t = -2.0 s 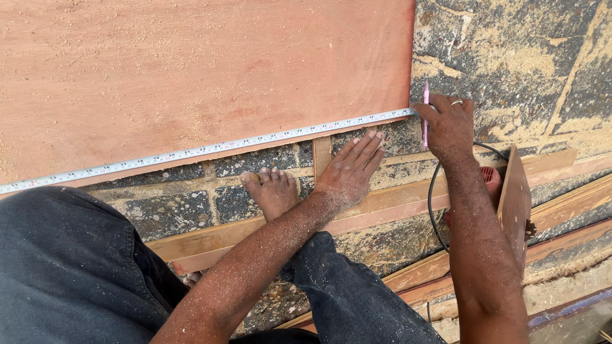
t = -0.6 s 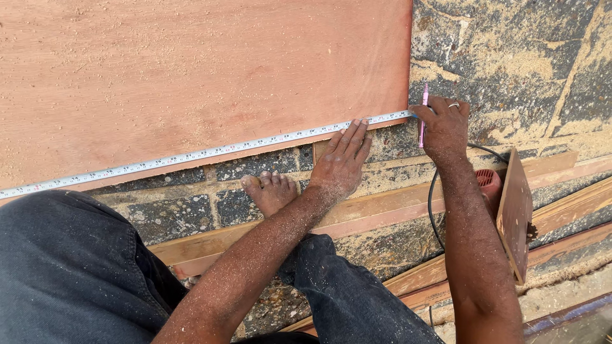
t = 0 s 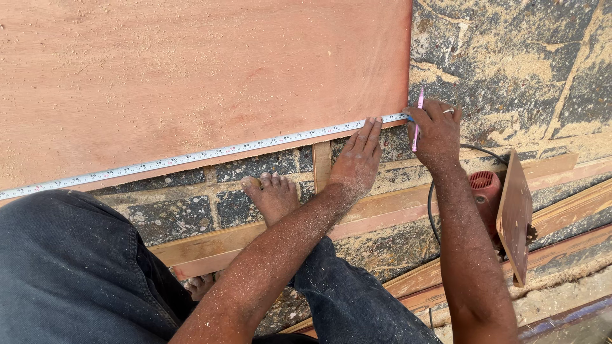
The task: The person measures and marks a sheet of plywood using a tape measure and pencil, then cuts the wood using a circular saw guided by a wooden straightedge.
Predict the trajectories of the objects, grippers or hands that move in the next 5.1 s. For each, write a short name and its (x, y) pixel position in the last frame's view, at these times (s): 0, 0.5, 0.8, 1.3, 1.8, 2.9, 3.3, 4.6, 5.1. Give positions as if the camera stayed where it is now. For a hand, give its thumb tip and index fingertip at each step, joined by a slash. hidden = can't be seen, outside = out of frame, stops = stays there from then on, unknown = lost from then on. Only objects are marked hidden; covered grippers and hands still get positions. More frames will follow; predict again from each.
blue and white tape measure: (410, 118) (399, 117) (424, 112) (425, 113) (424, 113) (394, 121) (395, 118) (418, 113) (391, 120)
pink pencil: (418, 120) (408, 122) (391, 131) (381, 148) (387, 139) (403, 122) (403, 123) (373, 140) (400, 127)
left hand: (374, 157)/(370, 141) (373, 158)/(362, 151) (372, 159)/(363, 147) (372, 164)/(380, 133) (371, 164)/(373, 138) (365, 162)/(353, 159) (362, 161)/(351, 156) (360, 164)/(366, 145) (359, 166)/(351, 158)
right hand: (409, 123)/(408, 111) (399, 121)/(397, 110) (376, 126)/(374, 115) (364, 140)/(364, 128) (374, 132)/(371, 121) (404, 127)/(401, 110) (396, 125)/(395, 107) (360, 132)/(357, 122) (400, 133)/(399, 113)

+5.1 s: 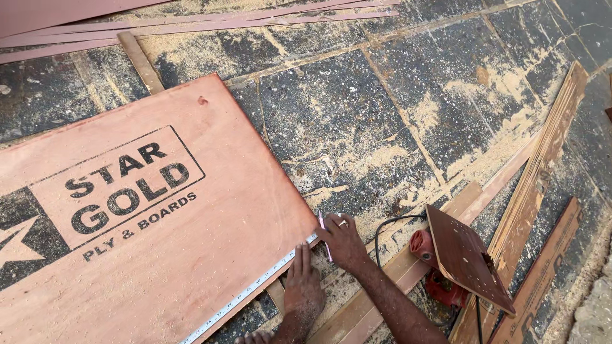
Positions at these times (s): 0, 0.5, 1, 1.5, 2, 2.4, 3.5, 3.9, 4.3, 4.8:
blue and white tape measure: (317, 236) (319, 236) (319, 234) (319, 230) (318, 231) (319, 231) (329, 221) stops
pink pencil: (325, 237) (325, 233) (324, 231) (324, 228) (324, 230) (323, 229) (303, 260) (298, 265) (300, 259) (300, 260)
left hand: (316, 285)/(308, 281) (318, 289)/(308, 279) (317, 286)/(306, 281) (314, 276)/(304, 271) (315, 275)/(305, 277) (315, 275)/(305, 276) (317, 285)/(309, 266) stops
right hand: (329, 241)/(318, 228) (326, 237)/(319, 227) (327, 240)/(318, 225) (323, 229)/(314, 222) (324, 230)/(316, 225) (322, 230)/(316, 224) (289, 261)/(282, 256) (284, 269)/(277, 262) (289, 264)/(283, 260) (288, 265)/(283, 261)

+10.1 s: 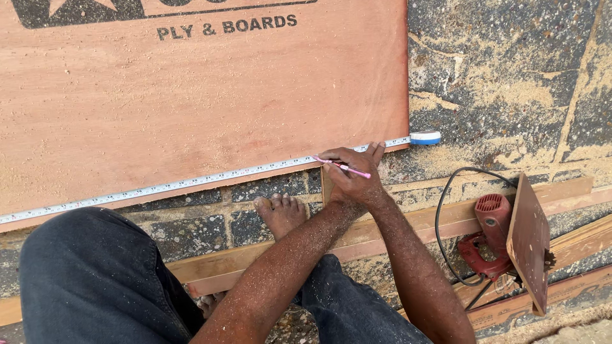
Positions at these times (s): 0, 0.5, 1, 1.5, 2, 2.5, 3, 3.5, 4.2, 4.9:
blue and white tape measure: (425, 139) (423, 143) (421, 142) (421, 142) (421, 141) (422, 141) (421, 141) (426, 136) (397, 141) (341, 97)
pink pencil: (343, 167) (323, 172) (318, 174) (318, 173) (319, 172) (320, 171) (318, 172) (350, 161) (405, 143) (347, 96)
left hand: (379, 180)/(381, 150) (371, 171)/(376, 151) (372, 170)/(378, 153) (373, 172)/(379, 155) (373, 172)/(379, 152) (372, 171)/(379, 153) (373, 171)/(378, 154) (369, 186)/(372, 168) (354, 209)/(345, 196) (265, 148)/(241, 125)
right hand: (331, 168)/(323, 157) (310, 173)/(304, 162) (305, 173)/(299, 162) (303, 172)/(300, 162) (304, 171)/(300, 161) (304, 169)/(301, 161) (304, 172)/(299, 162) (335, 151)/(328, 149) (409, 146)/(399, 136) (332, 101)/(329, 89)

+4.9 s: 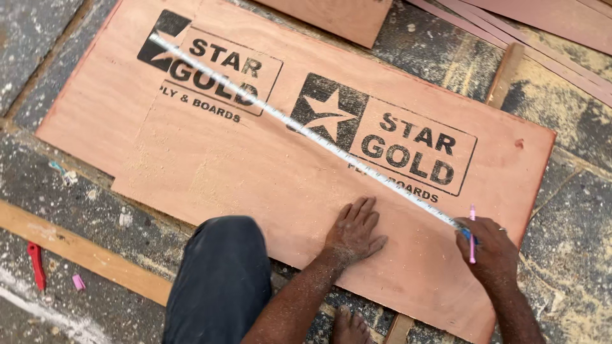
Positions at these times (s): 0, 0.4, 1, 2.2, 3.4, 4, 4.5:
blue and white tape measure: (467, 233) (523, 190) (529, 167) (541, 176) (596, 138) (591, 142) hidden
pink pencil: (472, 235) (531, 191) (534, 165) (546, 174) (599, 146) (546, 124) (503, 104)
left hand: (383, 235)/(373, 209) (382, 238)/(373, 210) (383, 235)/(375, 208) (390, 233)/(383, 205) (540, 159)/(539, 119) (526, 169)/(521, 137) unknown
right hand: (457, 232)/(459, 222) (510, 192)/(515, 182) (514, 167)/(520, 162) (524, 179)/(531, 170) (579, 146)/(590, 142) (531, 110)/(520, 108) (486, 100)/(484, 96)

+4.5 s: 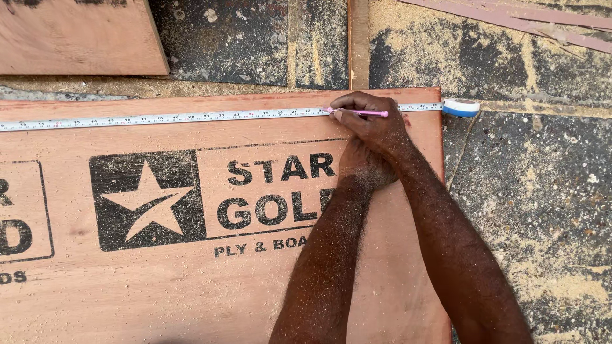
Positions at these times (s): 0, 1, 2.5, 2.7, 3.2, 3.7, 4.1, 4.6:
pink pencil: (358, 112) (343, 108) (340, 113) stops
right hand: (338, 115)/(335, 107) (327, 109)/(319, 103) (324, 113)/(318, 109) stops

